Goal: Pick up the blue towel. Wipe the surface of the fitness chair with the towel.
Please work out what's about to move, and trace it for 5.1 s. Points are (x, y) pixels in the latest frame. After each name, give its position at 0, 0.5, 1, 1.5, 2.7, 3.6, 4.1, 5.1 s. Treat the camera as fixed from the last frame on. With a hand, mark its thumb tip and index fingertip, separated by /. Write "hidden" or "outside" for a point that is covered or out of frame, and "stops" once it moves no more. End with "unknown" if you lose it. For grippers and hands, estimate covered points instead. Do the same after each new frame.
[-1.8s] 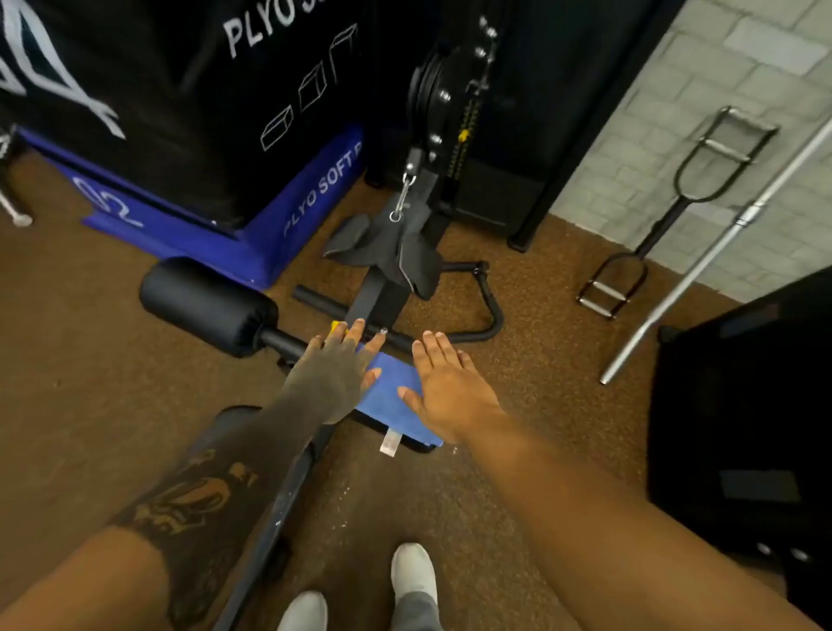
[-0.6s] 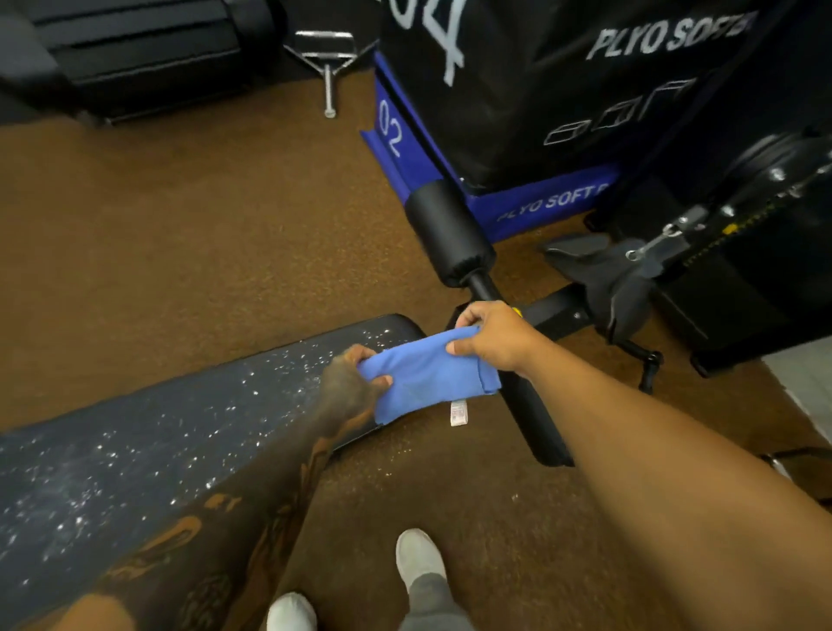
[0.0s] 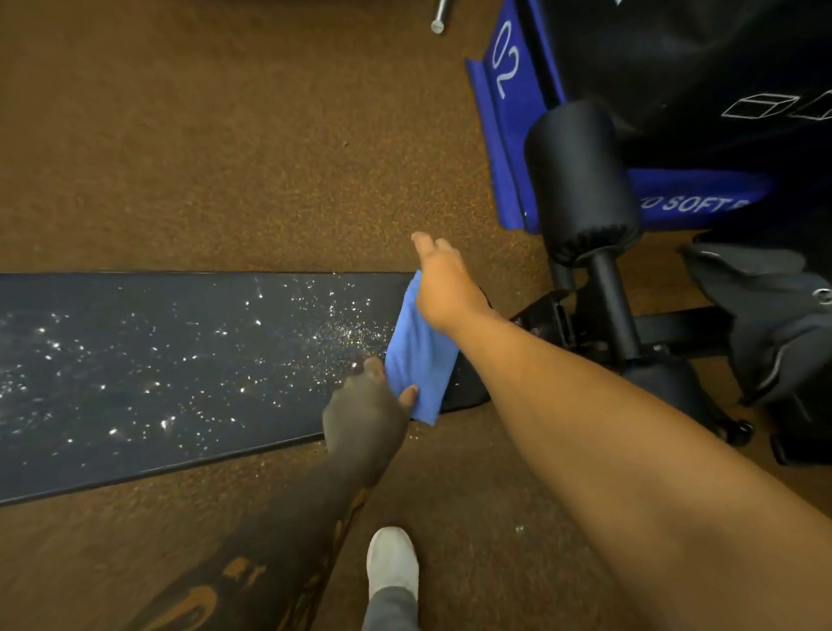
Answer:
blue towel: (422, 351) (421, 338) (445, 317) (464, 323) (383, 325) (366, 302) (367, 307) (339, 343)
left hand: (413, 386)/(380, 382) (329, 342)/(308, 298) (327, 343)/(307, 297) (325, 343)/(306, 297) (302, 336)/(285, 290) (294, 333)/(279, 286) (274, 328)/(258, 283) (239, 327)/(225, 281)
right hand: (438, 283)/(415, 242) (394, 334)/(424, 290) (429, 310)/(444, 271) (446, 318)/(462, 280) (362, 338)/(376, 292) (351, 304)/(358, 268) (340, 302)/(349, 264) (328, 345)/(336, 302)

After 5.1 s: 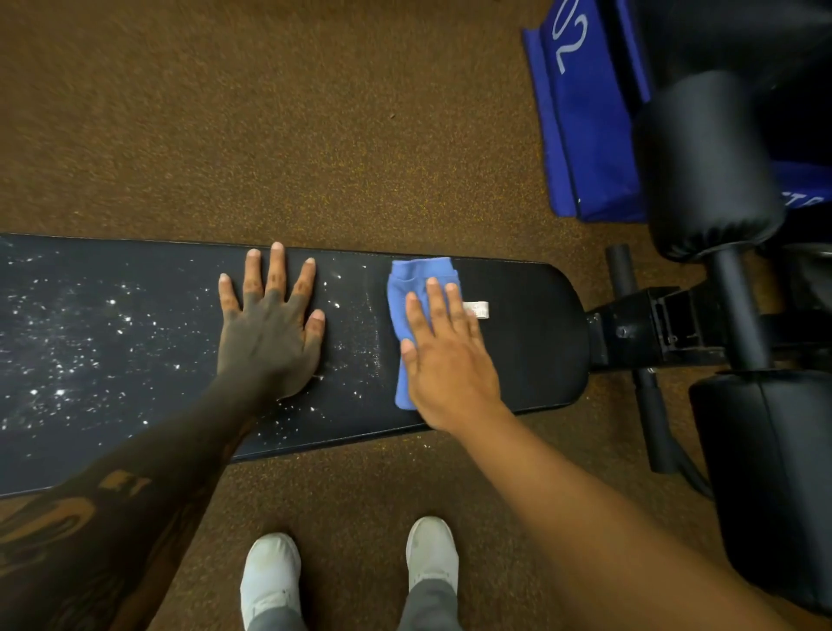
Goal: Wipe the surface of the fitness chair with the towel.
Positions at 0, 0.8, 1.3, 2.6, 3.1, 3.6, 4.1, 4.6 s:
blue towel: (425, 332) (435, 345) (421, 375) (357, 313) (342, 327) (314, 354) (308, 374) (268, 370)
left hand: (318, 308)/(302, 258) (306, 322)/(287, 268) (288, 328)/(271, 274) (256, 321)/(243, 265) (244, 320)/(233, 265) (239, 321)/(231, 267) (209, 321)/(197, 268) (189, 332)/(177, 276)
right hand: (410, 332)/(418, 287) (404, 353)/(420, 309) (399, 372)/(418, 330) (344, 306)/(355, 264) (328, 328)/(337, 282) (306, 354)/(313, 306) (293, 383)/(301, 333) (252, 383)/(261, 332)

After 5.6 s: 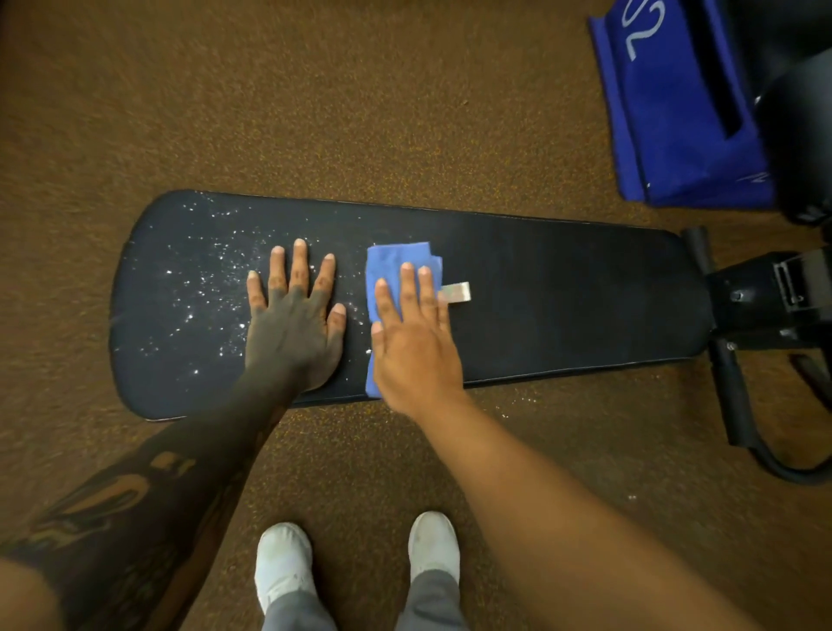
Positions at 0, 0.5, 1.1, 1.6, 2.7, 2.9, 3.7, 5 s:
blue towel: (403, 319) (389, 317) (393, 273) (401, 239) (361, 249) (351, 307) (388, 297) (308, 278)
left hand: (338, 303)/(320, 254) (314, 306)/(302, 254) (296, 305)/(281, 249) (287, 294)/(277, 239) (272, 286)/(260, 235) (257, 286)/(243, 236) (246, 293)/(235, 240) (210, 288)/(198, 237)
right hand: (385, 328)/(390, 284) (367, 316)/(377, 273) (373, 268)/(389, 231) (378, 232)/(391, 198) (341, 245)/(352, 208) (337, 311)/(338, 270) (371, 289)/(388, 253) (295, 261)/(305, 213)

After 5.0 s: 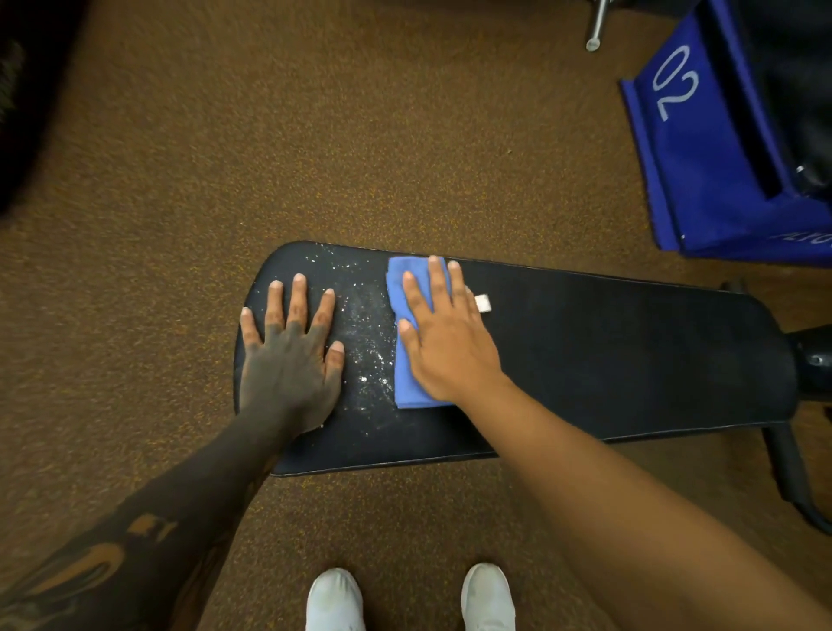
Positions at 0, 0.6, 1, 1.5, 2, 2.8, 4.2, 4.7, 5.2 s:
blue towel: (424, 332) (416, 314) (387, 328) (364, 318) (338, 313) (331, 296) (279, 378) (280, 376) (284, 403)
left hand: (337, 341)/(321, 288) (321, 338)/(304, 287) (317, 338)/(296, 287) (303, 338)/(277, 293) (287, 333)/(259, 294) (243, 326)/(263, 308) (190, 342)/(263, 324) (204, 363)/(266, 345) (207, 365)/(269, 350)
right hand: (414, 315)/(422, 269) (402, 292)/(408, 251) (380, 308)/(378, 266) (353, 306)/(344, 264) (328, 304)/(318, 263) (312, 277)/(307, 240) (268, 361)/(253, 326) (273, 365)/(256, 334) (276, 388)/(261, 346)

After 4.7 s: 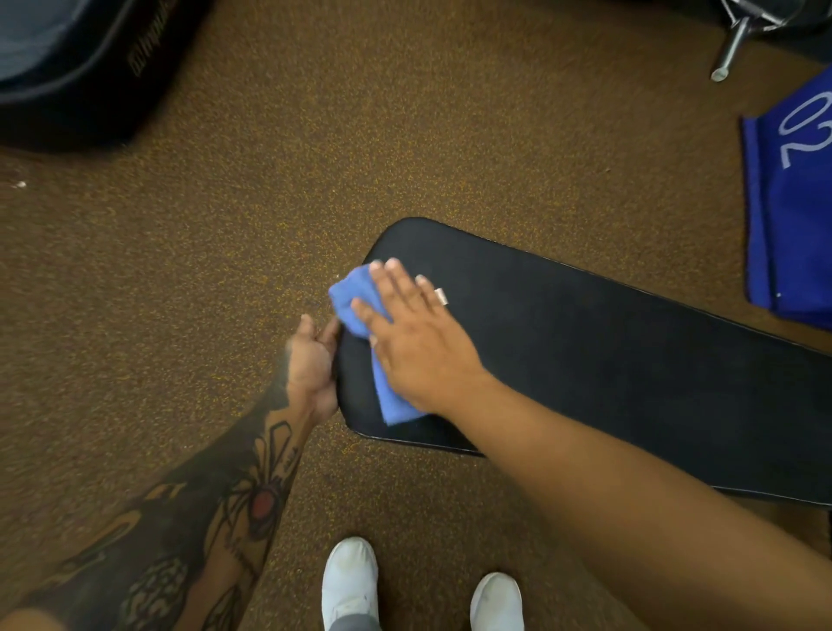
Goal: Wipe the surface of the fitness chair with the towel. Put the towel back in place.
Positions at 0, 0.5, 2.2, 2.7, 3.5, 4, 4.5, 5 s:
blue towel: (382, 343) (381, 370) (466, 375) (470, 369) (514, 358) (559, 378) outside outside
left hand: (311, 314)/(366, 311) (313, 318)/(365, 317) (344, 313)/(372, 305) (345, 318)/(372, 303) (517, 373)/(472, 351) (516, 387)/(499, 377) outside outside
right hand: (381, 331)/(366, 298) (378, 353)/(370, 311) (464, 363)/(478, 317) (461, 361)/(475, 313) (525, 320)/(550, 287) (599, 357)/(621, 313) outside outside

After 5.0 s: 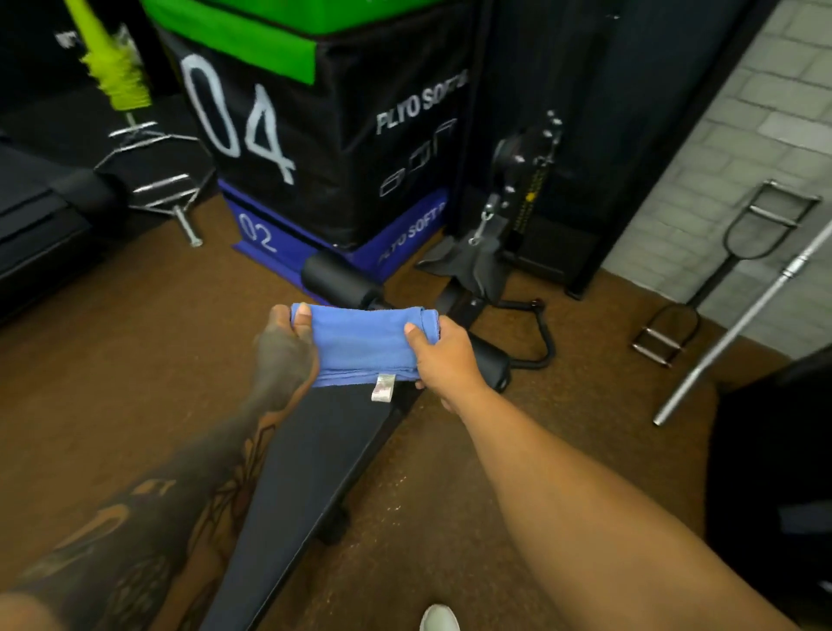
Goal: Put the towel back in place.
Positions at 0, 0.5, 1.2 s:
blue towel: (367, 345) (466, 340) (466, 355)
left hand: (295, 305)/(297, 322) (435, 286)/(427, 300) (443, 314)/(432, 321)
right hand: (408, 324)/(412, 324) (515, 341)/(515, 347) (506, 359)/(512, 369)

